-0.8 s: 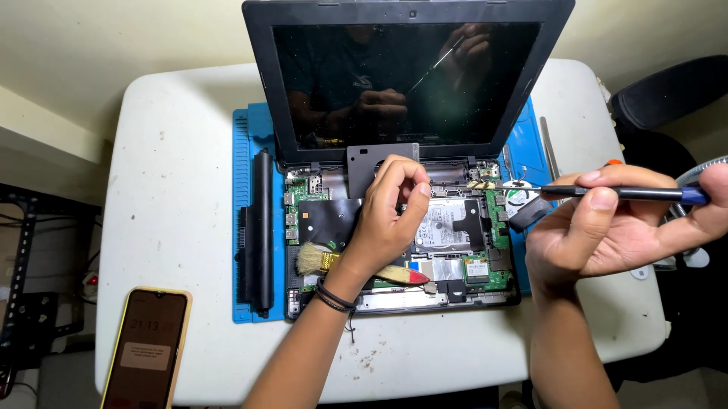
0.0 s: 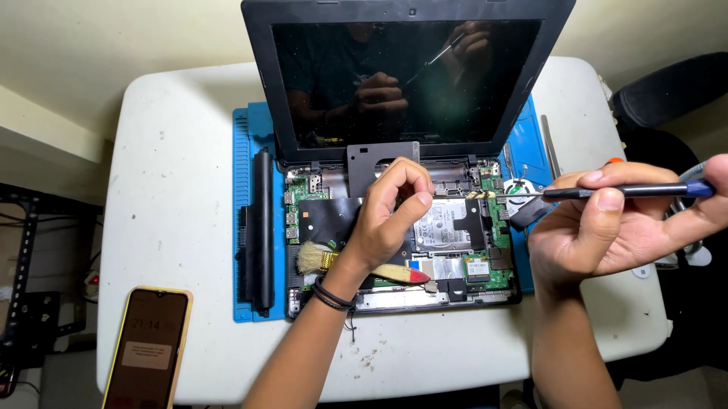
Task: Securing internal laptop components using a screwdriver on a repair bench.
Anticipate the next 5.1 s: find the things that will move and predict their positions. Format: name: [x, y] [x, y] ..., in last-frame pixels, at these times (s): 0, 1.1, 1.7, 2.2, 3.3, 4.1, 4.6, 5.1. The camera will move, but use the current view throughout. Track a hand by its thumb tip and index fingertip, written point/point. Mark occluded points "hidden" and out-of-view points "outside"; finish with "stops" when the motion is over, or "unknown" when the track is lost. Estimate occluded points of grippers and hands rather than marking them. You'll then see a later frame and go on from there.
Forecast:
black precision screwdriver with blue cap: [576, 193] [580, 194] [578, 195] [582, 192] [583, 195] [583, 196] [586, 198] [527, 220]
left hand: [426, 196]/[424, 203] [432, 189]/[425, 190] [430, 184]/[428, 187] [432, 185]/[431, 186] [432, 184]/[434, 186] [431, 186]/[436, 187] [436, 193]/[435, 180] [419, 175]/[414, 164]
right hand: [615, 185]/[715, 168] [621, 186]/[720, 166] [622, 190]/[717, 175] [623, 188]/[719, 173] [623, 192]/[722, 179] [626, 193]/[726, 186] [628, 193]/outside [544, 214]/[594, 189]

